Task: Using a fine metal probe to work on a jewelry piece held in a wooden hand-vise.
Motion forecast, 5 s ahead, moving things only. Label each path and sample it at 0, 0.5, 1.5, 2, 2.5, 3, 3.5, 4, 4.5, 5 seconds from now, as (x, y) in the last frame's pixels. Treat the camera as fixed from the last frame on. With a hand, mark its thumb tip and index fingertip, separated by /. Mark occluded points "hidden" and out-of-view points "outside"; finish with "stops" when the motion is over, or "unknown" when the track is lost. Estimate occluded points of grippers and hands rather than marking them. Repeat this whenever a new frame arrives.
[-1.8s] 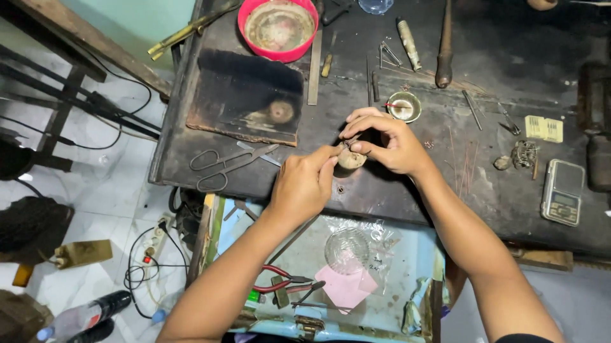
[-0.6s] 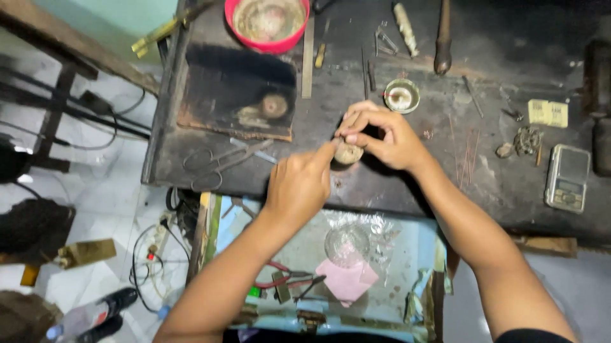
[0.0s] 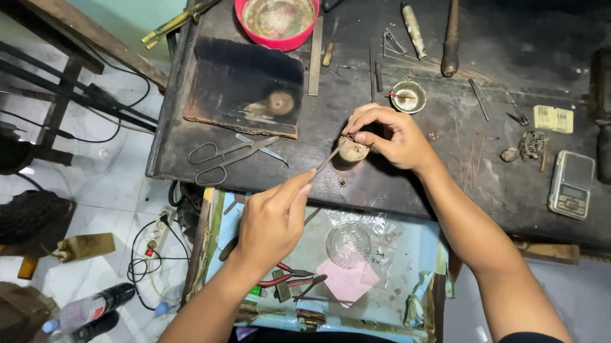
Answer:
thin metal needle file: (327, 160) (340, 150) (341, 142) (335, 153) (340, 141) (338, 152) (343, 146) (344, 141) (341, 144) (331, 162)
left hand: (303, 188)/(315, 177) (325, 167)/(336, 162) (336, 162)/(344, 152) (316, 174)/(328, 164) (330, 161)/(344, 151) (323, 173)/(331, 164) (331, 165)/(342, 157) (335, 157)/(345, 149) (329, 164)/(338, 155) (312, 186)/(320, 170)

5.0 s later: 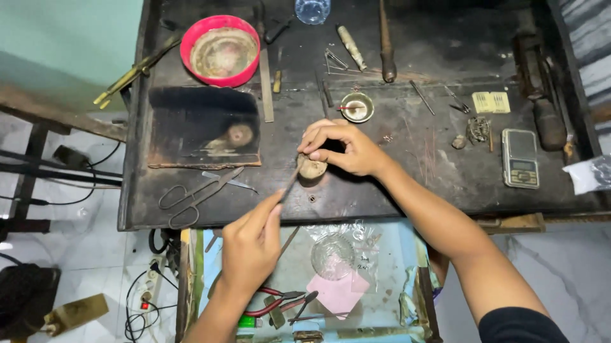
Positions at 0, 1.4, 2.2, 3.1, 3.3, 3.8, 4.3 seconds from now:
thin metal needle file: (290, 184) (288, 185) (290, 184) (286, 186) (289, 186) (298, 183) (275, 175)
small copper jewelry piece: (305, 154) (310, 150) (304, 154) (306, 153) (306, 154) (317, 159) hidden
left hand: (276, 211)/(281, 193) (279, 215)/(283, 198) (273, 216)/(279, 197) (270, 219)/(274, 200) (273, 216)/(278, 199) (278, 204)/(286, 193) (277, 190)/(284, 176)
right hand: (309, 155)/(310, 155) (312, 152)/(311, 145) (307, 154)/(303, 151) (311, 152)/(307, 151) (310, 155)/(307, 154) (319, 157)/(312, 156) (322, 158)/(315, 157)

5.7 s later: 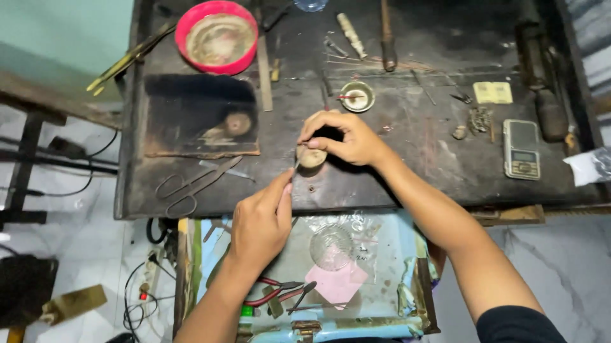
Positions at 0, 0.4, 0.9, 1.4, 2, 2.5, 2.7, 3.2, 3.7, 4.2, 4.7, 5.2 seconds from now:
thin metal needle file: (296, 165) (295, 194) (276, 176) (263, 165) (291, 180) (274, 180) (276, 181) (276, 181) (276, 177) (282, 176) (287, 164) (282, 176)
left hand: (286, 189)/(293, 174) (280, 216)/(285, 197) unknown
right hand: (307, 144)/(303, 140) (313, 157)/(306, 154) (321, 154)/(312, 154) (321, 150)/(310, 150) (306, 148)/(301, 146) (299, 148)/(298, 147) stops

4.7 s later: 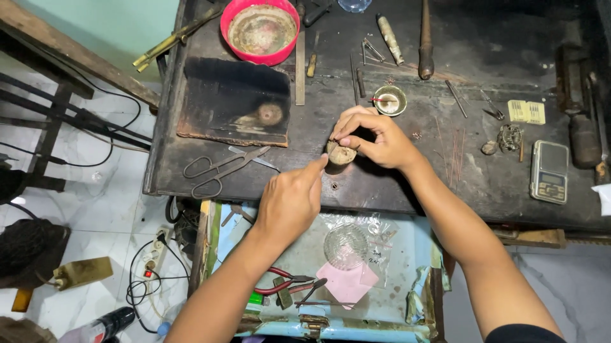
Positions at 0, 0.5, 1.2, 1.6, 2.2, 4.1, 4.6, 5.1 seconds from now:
thin metal needle file: (328, 153) (323, 164) (326, 159) (332, 149) (316, 168) (334, 142) stops
left hand: (317, 175)/(326, 164) (308, 188)/(321, 176) (311, 183)/(321, 169) (319, 178)/(330, 157) (298, 205)/(303, 185) (319, 170)/(325, 153) stops

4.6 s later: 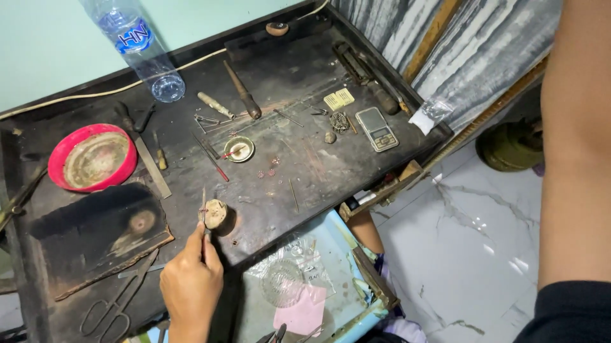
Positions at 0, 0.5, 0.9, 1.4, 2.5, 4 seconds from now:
thin metal needle file: (202, 213) (203, 213) (204, 213) (204, 215) (201, 222) (198, 231)
left hand: (206, 240)/(202, 225) (207, 243)/(203, 227) (207, 242)/(203, 227) (206, 242)/(202, 226) (206, 240)/(204, 229) (196, 251)/(202, 233)

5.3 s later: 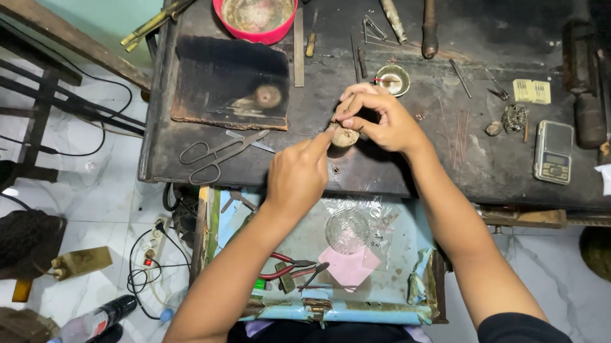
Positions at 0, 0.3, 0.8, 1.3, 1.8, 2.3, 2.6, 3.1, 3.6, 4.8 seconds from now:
thin metal needle file: (334, 128) (335, 131) (327, 140) (334, 131) (315, 147) (334, 130) (334, 128) (324, 143) (313, 149) (331, 134)
left hand: (323, 149)/(332, 139) (324, 152)/(334, 142) (310, 163)/(324, 153) (321, 153)/(332, 139) (297, 178)/(307, 163) (322, 148)/(331, 140) (324, 148)/(334, 140) (311, 160)/(321, 152) (294, 178)/(305, 165) (317, 157)/(329, 144)

